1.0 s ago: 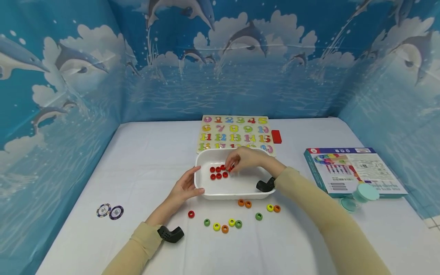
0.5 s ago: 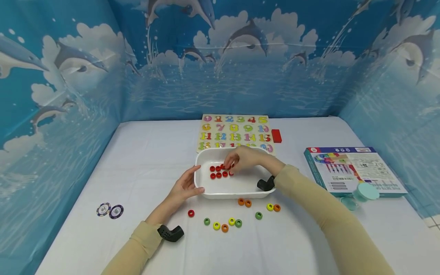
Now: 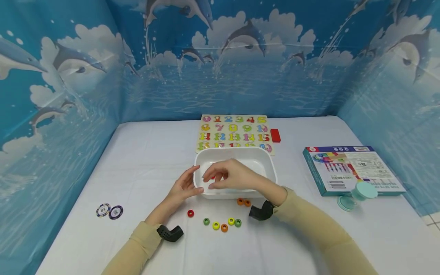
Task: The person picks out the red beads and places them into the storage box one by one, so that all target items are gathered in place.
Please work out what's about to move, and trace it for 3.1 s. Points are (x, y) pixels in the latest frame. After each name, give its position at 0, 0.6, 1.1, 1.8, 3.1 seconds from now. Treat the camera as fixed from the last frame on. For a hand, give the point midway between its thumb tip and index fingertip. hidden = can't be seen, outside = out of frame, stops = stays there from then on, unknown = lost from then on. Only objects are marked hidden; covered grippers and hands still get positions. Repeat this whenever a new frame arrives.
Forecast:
red bead: (190, 214) (190, 214) (191, 215) (226, 178) (235, 172)
right hand: (213, 184) (197, 216) (195, 217) (230, 179) (243, 166)

